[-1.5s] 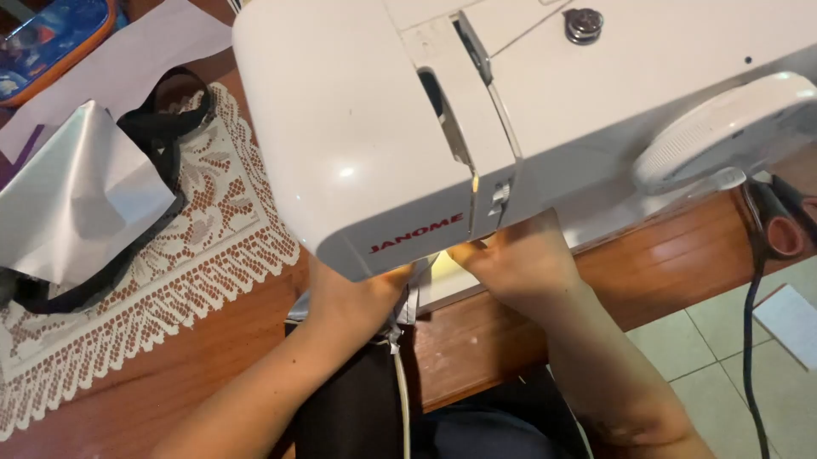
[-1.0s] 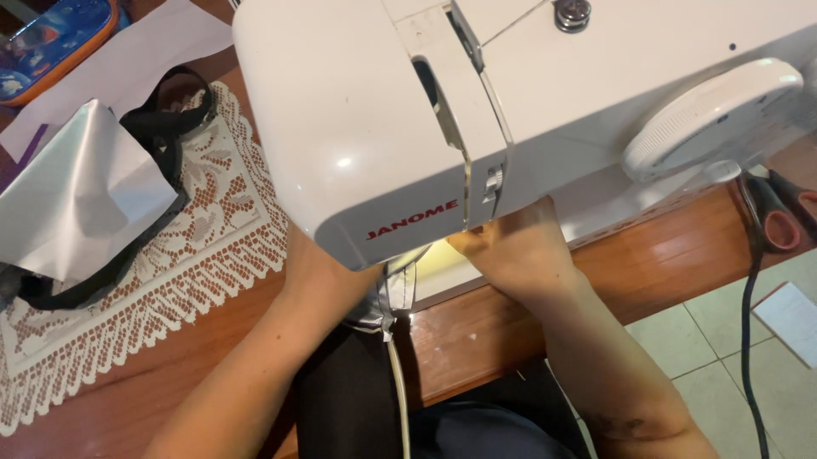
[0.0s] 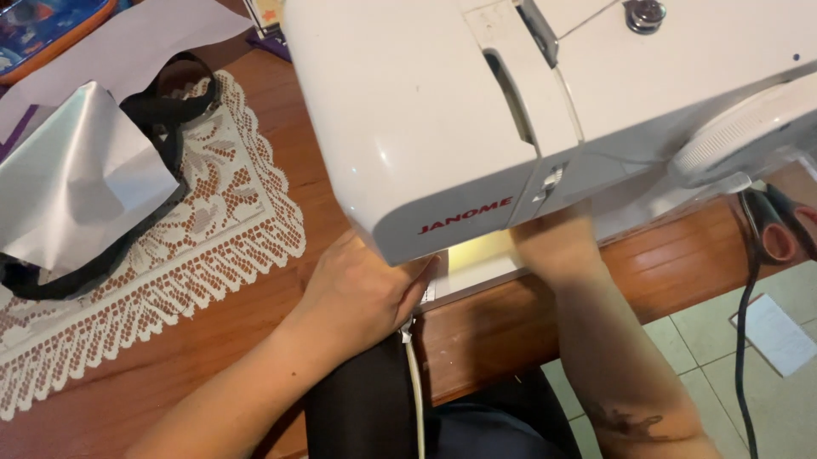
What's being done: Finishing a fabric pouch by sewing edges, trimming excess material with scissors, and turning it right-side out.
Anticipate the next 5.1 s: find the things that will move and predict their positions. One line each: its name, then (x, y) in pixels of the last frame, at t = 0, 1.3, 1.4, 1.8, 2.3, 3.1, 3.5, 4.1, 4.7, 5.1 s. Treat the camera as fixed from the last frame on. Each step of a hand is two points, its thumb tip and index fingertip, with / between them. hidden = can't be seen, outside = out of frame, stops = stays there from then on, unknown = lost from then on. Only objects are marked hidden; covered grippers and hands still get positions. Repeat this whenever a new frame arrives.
black zippered pouch with silver lining: (370, 380) (364, 376) (366, 374) (367, 373) (365, 371) (351, 358) (349, 360) (349, 371) stops
left hand: (429, 264)/(429, 252) (424, 271)/(400, 280) (428, 269)/(399, 280) (428, 269)/(400, 279) (426, 264)/(402, 268) (419, 256)/(373, 270) (417, 256)/(374, 268) (429, 267)/(390, 276) (430, 273)/(397, 290) (423, 261)/(393, 281)
right hand: (486, 196)/(494, 190) (694, 214)/(737, 187) (694, 213)/(748, 187) (695, 212)/(743, 186) (697, 215)/(742, 183) (711, 218)/(739, 178) (724, 215)/(723, 179) (724, 214)/(721, 184) (730, 218)/(730, 180) (705, 217)/(735, 187)

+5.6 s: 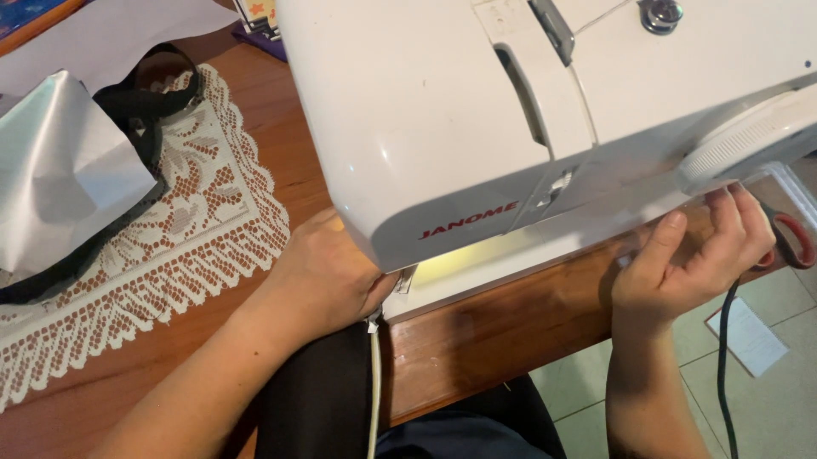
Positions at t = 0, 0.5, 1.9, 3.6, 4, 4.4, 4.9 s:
black zippered pouch with silver lining: (325, 370) (324, 365) (317, 356) (300, 427) (303, 435) (300, 446) outside
scissors with black and red handles: (784, 235) (784, 235) (784, 235) hidden (405, 398) (386, 372) (458, 381)
left hand: (410, 254)/(372, 269) (395, 248)/(363, 263) (359, 142)/(374, 136) (290, 289)/(313, 286) (315, 312)/(330, 315) (319, 317)/(334, 320) (372, 413)/(381, 399)
right hand: (682, 217)/(711, 191) (680, 219)/(714, 190) (485, 133)/(484, 147) unknown

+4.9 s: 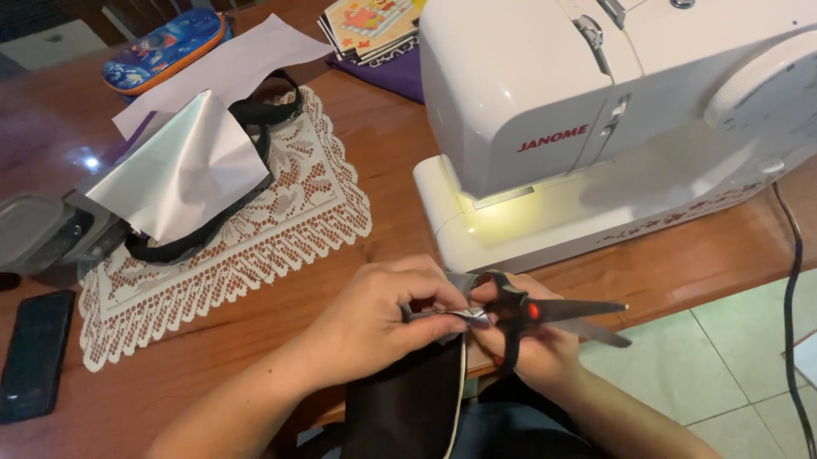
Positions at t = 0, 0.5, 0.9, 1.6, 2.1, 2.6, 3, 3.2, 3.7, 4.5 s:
black zippered pouch with silver lining: (408, 376) (412, 367) (415, 366) (425, 373) (438, 384) (420, 376) (417, 399) (419, 413) (413, 417) (415, 422)
scissors with black and red handles: (530, 312) (547, 297) (528, 360) (484, 331) (616, 301) (595, 280) (497, 304) (570, 295) (549, 325) (544, 329)
left hand: (464, 324)/(470, 316) (435, 282)/(439, 294) (423, 268)/(418, 288) (439, 281)/(439, 294) (453, 316)/(449, 332) outside (452, 407)/(424, 324) (463, 338)/(463, 323) (476, 342)/(480, 328) (481, 347)/(485, 333)
right hand: (467, 324)/(480, 295) (482, 307)/(495, 290) (553, 442)/(520, 426) (483, 393)/(487, 390) (497, 323)/(517, 293) (495, 316)/(512, 290) (447, 331)/(456, 303) (536, 352)/(544, 313) (585, 390)/(625, 334) (572, 372)/(618, 336)

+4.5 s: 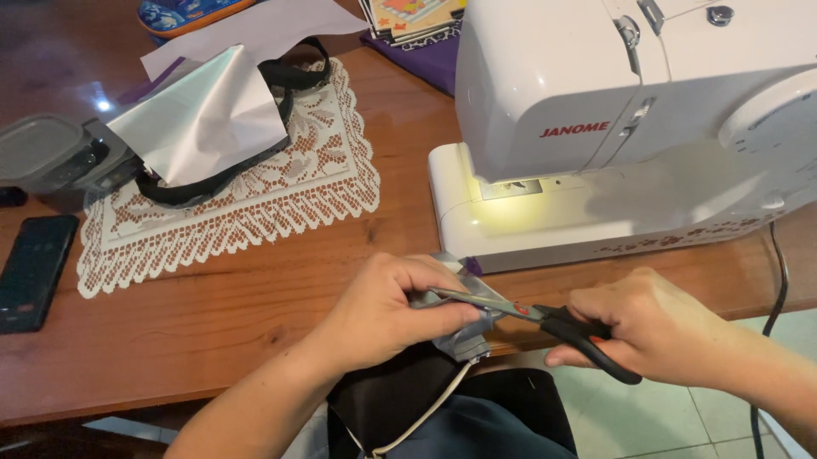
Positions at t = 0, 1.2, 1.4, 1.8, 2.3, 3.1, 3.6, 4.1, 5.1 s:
black zippered pouch with silver lining: (402, 376) (281, 371) (298, 365) (388, 363) (386, 427) (381, 371) (255, 424) (308, 452) (375, 403)
scissors with black and red handles: (536, 315) (575, 349) outside outside (800, 260) stops
left hand: (476, 317)/(481, 306) (146, 276)/(182, 292) (161, 287)/(193, 301) (307, 275)/(328, 286) (369, 311)/(395, 322) (422, 419)/(372, 336) (267, 437)/(249, 416) outside (298, 398)/(306, 394)
right hand: (554, 363)/(603, 337) (539, 396)/(523, 327) outside outside (637, 321)/(622, 282) (449, 392)/(437, 370) outside/(332, 426) outside/(346, 451) (471, 347)/(471, 329)

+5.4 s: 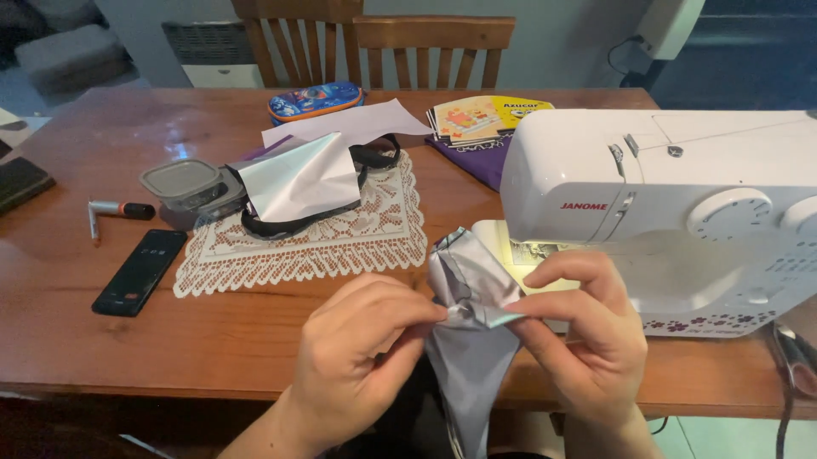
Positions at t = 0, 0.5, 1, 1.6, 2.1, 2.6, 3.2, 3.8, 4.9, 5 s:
black zippered pouch with silver lining: (466, 342) (488, 360) (503, 378) (523, 347) (511, 372) (496, 378) (486, 383) (488, 388) (483, 402) (484, 402)
scissors with black and red handles: (792, 354) (792, 354) (792, 354) (792, 354) (800, 349) (731, 382) (629, 430) (624, 423) (600, 418) (601, 417)
left hand: (431, 321)/(442, 316) (477, 340)/(481, 338) (506, 351)/(513, 335) (493, 351)/(518, 349) (544, 331)/(538, 336) (542, 352)/(536, 354) (540, 355)/(541, 358) (540, 367)/(538, 366) (545, 394)/(525, 390) (546, 395)/(532, 395)
right hand: (520, 316)/(513, 312) (521, 345)/(512, 335) (512, 350)/(499, 335) outside/(802, 336) (790, 367)/(810, 378) unknown

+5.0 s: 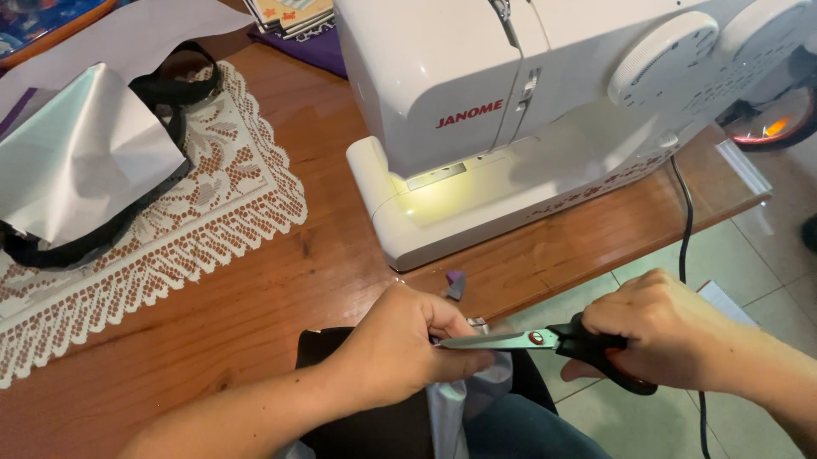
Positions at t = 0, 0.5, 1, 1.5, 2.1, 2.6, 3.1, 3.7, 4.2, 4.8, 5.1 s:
black zippered pouch with silver lining: (428, 402) (404, 368) (357, 397) (284, 441) (400, 449) outside outside outside (346, 403) (398, 444) (399, 400)
scissors with black and red handles: (551, 339) (767, 211) (700, 179) stops
left hand: (494, 363)/(478, 368) (373, 363)/(373, 347) unknown
right hand: (560, 374)/(617, 345) (766, 237)/(790, 246) (642, 194)/(651, 190) (410, 379)/(393, 332) (458, 357)/(443, 350) (476, 421)/(522, 398) (463, 439)/(496, 361) (414, 397)/(542, 409) (370, 360)/(368, 355) (380, 425)/(372, 381) (394, 411)/(401, 392)

